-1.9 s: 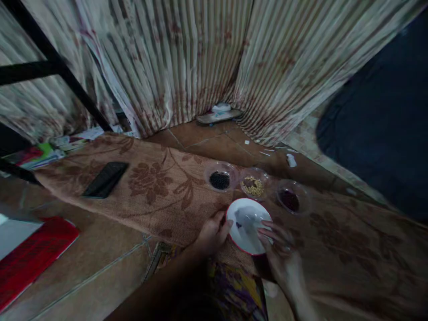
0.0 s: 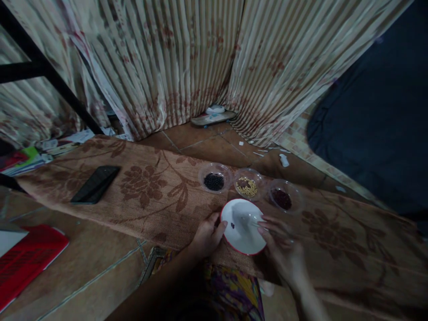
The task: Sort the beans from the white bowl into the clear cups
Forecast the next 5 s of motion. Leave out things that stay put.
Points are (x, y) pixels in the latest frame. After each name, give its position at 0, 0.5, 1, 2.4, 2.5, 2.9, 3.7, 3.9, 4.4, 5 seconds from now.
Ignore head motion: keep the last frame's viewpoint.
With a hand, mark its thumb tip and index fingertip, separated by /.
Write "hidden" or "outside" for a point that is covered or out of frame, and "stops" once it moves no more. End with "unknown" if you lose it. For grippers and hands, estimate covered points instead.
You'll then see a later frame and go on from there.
pair of chopsticks: (269, 230) (257, 232) (256, 233) (308, 224) (280, 230) (257, 232) (254, 233) (253, 233) (336, 217) (262, 236)
right hand: (264, 229)/(261, 226) (249, 233)/(246, 231) (249, 234)/(246, 232) (291, 221)/(290, 217) (273, 230)/(271, 226) (250, 232)/(247, 231) (247, 231)/(243, 229) (247, 231)/(243, 229) (315, 208)/(315, 208) (255, 237)/(252, 235)

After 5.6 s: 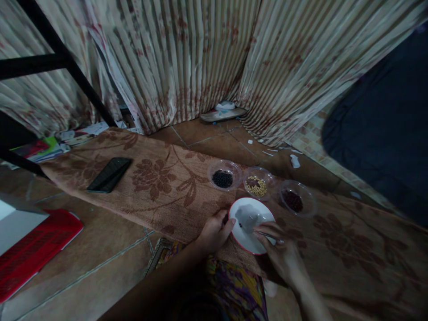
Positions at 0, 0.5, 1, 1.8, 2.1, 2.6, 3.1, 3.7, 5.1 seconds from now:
pair of chopsticks: (263, 233) (280, 231) (333, 225) (264, 232) (263, 233) (275, 230) (356, 226) (280, 230) (272, 228)
dark red bean: (241, 226) (253, 220) hidden hidden hidden hidden hidden hidden hidden
small dark bean: (239, 224) (239, 224) (239, 224) (239, 224) (239, 224) (248, 219) (241, 223) (253, 218) (250, 216)
right hand: (257, 233)/(252, 232) (276, 229)/(272, 228) (316, 219)/(314, 218) (256, 233)/(252, 231) (257, 232)/(253, 231) (270, 230)/(266, 229) (331, 213)/(330, 212) (269, 228)/(263, 227) (266, 227)/(262, 225)

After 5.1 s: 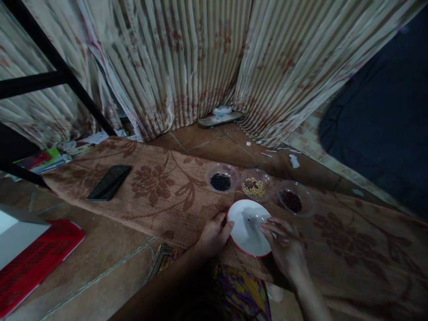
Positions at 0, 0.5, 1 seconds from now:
pair of chopsticks: (271, 229) (284, 227) hidden
right hand: (264, 229)/(261, 226) (275, 226)/(273, 224) unknown

